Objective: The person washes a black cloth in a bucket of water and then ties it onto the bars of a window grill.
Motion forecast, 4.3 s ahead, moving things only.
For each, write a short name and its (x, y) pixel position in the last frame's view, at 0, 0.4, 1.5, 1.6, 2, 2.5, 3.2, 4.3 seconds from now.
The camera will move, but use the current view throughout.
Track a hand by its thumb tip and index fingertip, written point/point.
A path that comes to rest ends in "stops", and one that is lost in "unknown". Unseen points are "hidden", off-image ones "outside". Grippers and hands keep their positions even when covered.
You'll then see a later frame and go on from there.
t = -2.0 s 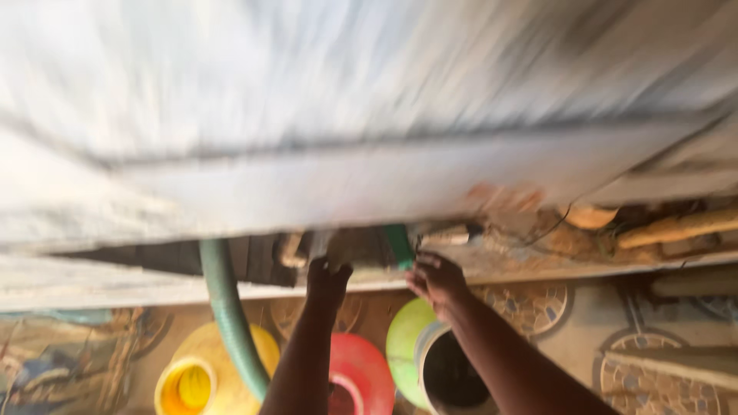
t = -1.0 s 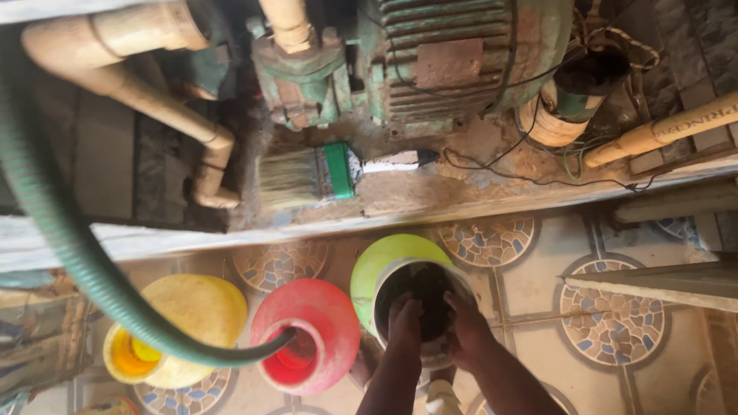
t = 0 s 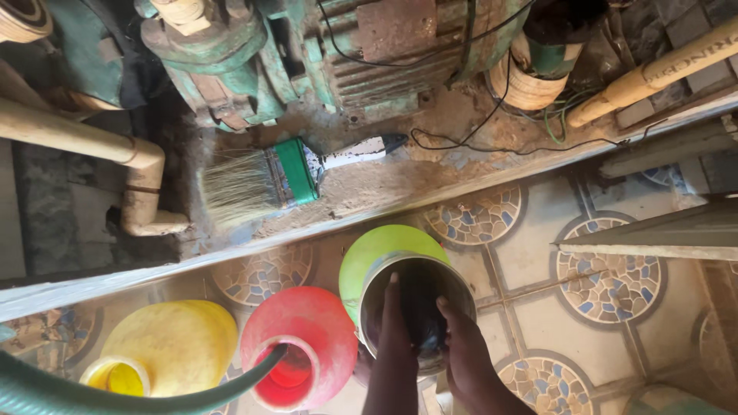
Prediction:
black cloth: (426, 323) (433, 328) (444, 334) (441, 333) (439, 325) (424, 321) (415, 317) (441, 331)
left hand: (393, 283)/(397, 290) (406, 284)/(416, 282) (429, 288)/(425, 293) (428, 289)/(421, 292) (425, 289)/(409, 282) (402, 283)/(384, 275) (400, 284)/(406, 283) (435, 317)/(421, 305)
right hand: (443, 308)/(430, 302) (456, 310)/(444, 302) (441, 288)/(429, 285) (443, 289)/(428, 288) (459, 289)/(425, 288) (437, 295)/(416, 284) (417, 287)/(407, 285) (456, 327)/(465, 324)

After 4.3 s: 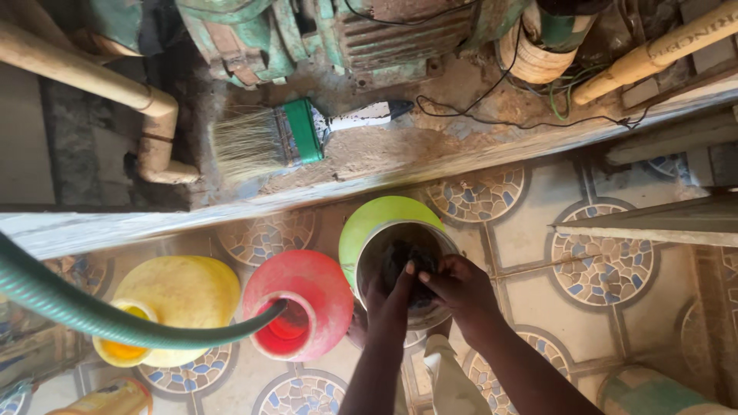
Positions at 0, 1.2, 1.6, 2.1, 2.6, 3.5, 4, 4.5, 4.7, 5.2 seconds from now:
black cloth: (414, 274) (468, 329) (439, 355) (432, 358) (401, 363) outside (398, 369) (502, 319) (434, 313) (400, 357)
left hand: (409, 265)/(396, 256) (460, 374)/(424, 310) (415, 373)/(388, 310) (423, 389)/(393, 354) (303, 361)/(315, 340) outside (214, 413)/(256, 347) (441, 401)/(411, 343) (436, 401)/(439, 374) outside/(446, 389)
right hand: (427, 276)/(435, 275) (476, 315)/(463, 298) (456, 340)/(440, 302) (425, 337)/(414, 297) (446, 344)/(443, 312) (476, 376)/(458, 349) (476, 367)/(473, 335) (504, 270)/(464, 272) (484, 235)/(425, 261) (474, 321)/(449, 323)

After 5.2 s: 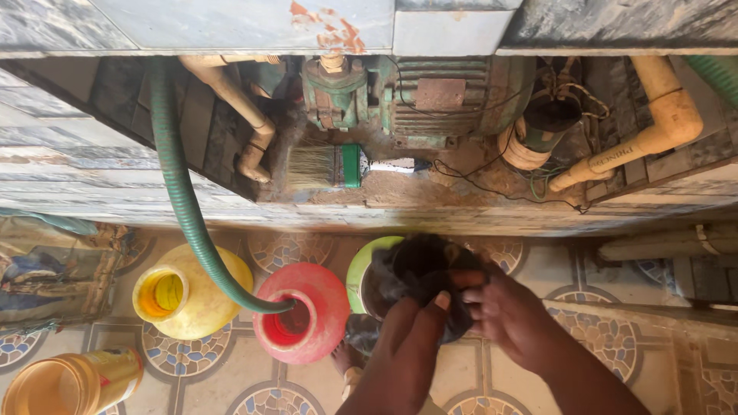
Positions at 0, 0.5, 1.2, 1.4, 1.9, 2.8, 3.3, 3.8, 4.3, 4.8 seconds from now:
black cloth: (417, 280) (377, 290) (367, 294) (366, 302) (388, 316) (386, 322) (378, 316) (400, 303) (427, 322) (419, 292)
left hand: (447, 323)/(455, 302) (412, 334)/(425, 280) (386, 339)/(374, 335) (383, 343)/(384, 328) (404, 349)/(389, 331) (405, 333)/(409, 329) (394, 364)/(396, 327) (373, 329)/(373, 310) (355, 322)/(345, 318) (384, 305)/(381, 278)
right hand: (480, 269)/(455, 273) (424, 316)/(413, 312) (417, 345)/(414, 316) (428, 333)/(424, 313) (420, 322)/(424, 318) (432, 338)/(424, 318) (423, 347)/(420, 340) (479, 316)/(476, 301) (475, 329)/(495, 271) (455, 339)/(441, 269)

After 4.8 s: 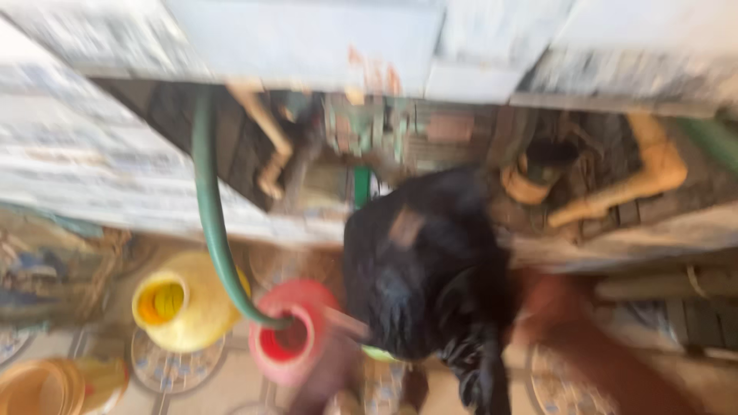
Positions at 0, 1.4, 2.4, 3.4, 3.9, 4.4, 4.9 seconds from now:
black cloth: (429, 271) (424, 314) (485, 301) (469, 304) (463, 308) (454, 274) (476, 290)
left hand: (389, 281)/(386, 256) (387, 310)/(414, 312) (475, 258)/(461, 265) (462, 278)/(446, 281) (460, 277)/(448, 282) (475, 269)/(458, 263) (469, 269)/(469, 265)
right hand: (468, 324)/(455, 249) (444, 300)/(448, 299) (491, 271)/(479, 270) (479, 286)/(472, 284) (470, 286)/(456, 284) (487, 265)/(464, 273) (489, 277)/(473, 252)

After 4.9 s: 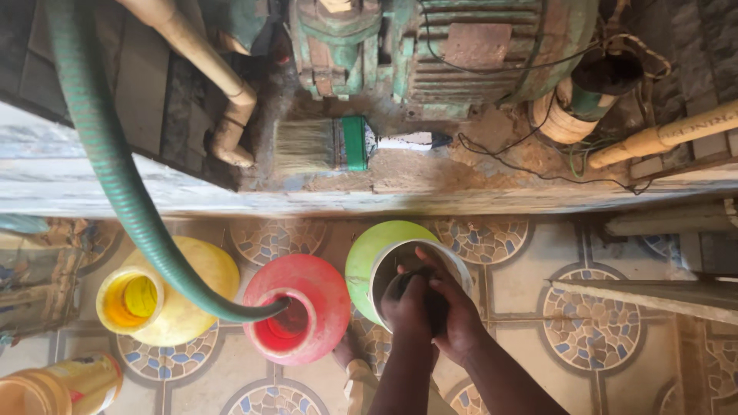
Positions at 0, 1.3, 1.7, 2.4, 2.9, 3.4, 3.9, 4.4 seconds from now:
black cloth: (427, 297) (413, 241) (403, 239) (369, 263) (379, 318) hidden hidden hidden
left hand: (418, 276)/(419, 269) (426, 233)/(424, 230) (415, 231)/(415, 231) (380, 231)/(374, 225) (326, 344)/(293, 320) unknown
right hand: (438, 284)/(420, 255) (436, 232)/(426, 233) (430, 225)/(416, 230) (403, 268)/(393, 247) (368, 261)/(345, 247) unknown

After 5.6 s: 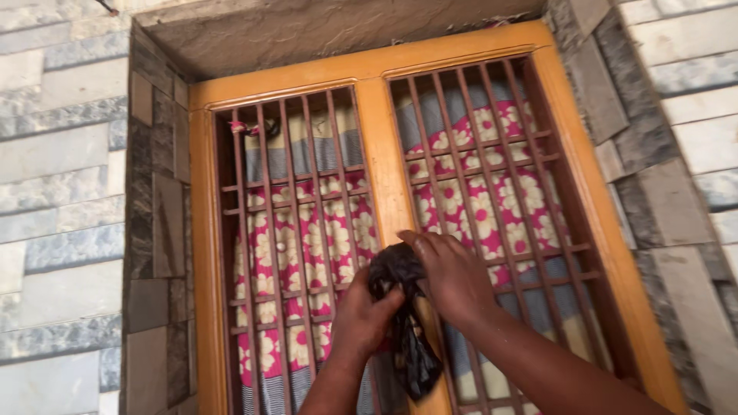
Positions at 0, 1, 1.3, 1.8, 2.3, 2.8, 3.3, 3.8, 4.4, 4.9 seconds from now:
black cloth: (404, 302) (381, 218) (378, 151) (369, 113) (368, 96) (367, 108) (366, 103) (370, 128) (372, 140) (377, 152)
left hand: (403, 292)/(386, 267) (388, 244)/(361, 200) (362, 175)/(362, 142) (362, 119)/(355, 89) (365, 117)/(351, 79) (356, 129)/(346, 103) (362, 129)/(348, 91) (369, 147)/(353, 110) (368, 169)/(353, 130) (373, 178)/(357, 144)
right hand: (424, 274)/(405, 237) (400, 224)/(374, 211) (393, 155)/(382, 144) (372, 99)/(370, 97) (367, 118)/(357, 101) (376, 121)/(362, 112) (369, 134)/(358, 95) (395, 136)/(367, 111) (394, 151)/(368, 126) (399, 161)/(373, 140)

